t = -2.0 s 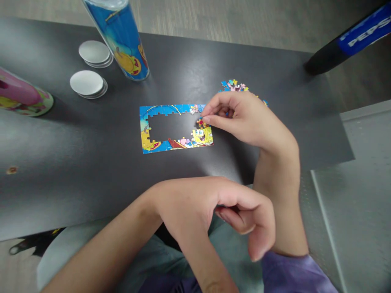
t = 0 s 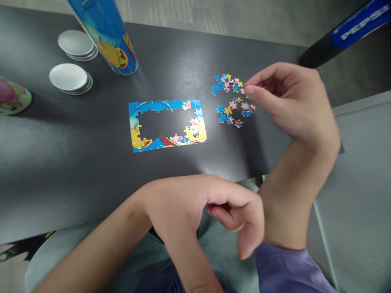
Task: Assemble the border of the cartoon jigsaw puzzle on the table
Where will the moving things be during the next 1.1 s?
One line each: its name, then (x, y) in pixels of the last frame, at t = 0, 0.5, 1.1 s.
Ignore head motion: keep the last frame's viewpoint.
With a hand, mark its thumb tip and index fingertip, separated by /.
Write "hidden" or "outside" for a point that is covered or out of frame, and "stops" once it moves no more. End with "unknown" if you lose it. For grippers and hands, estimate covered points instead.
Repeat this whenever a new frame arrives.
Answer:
right hand: (233, 88)/(245, 94) (235, 118)/(241, 115) (251, 108)/(256, 102)

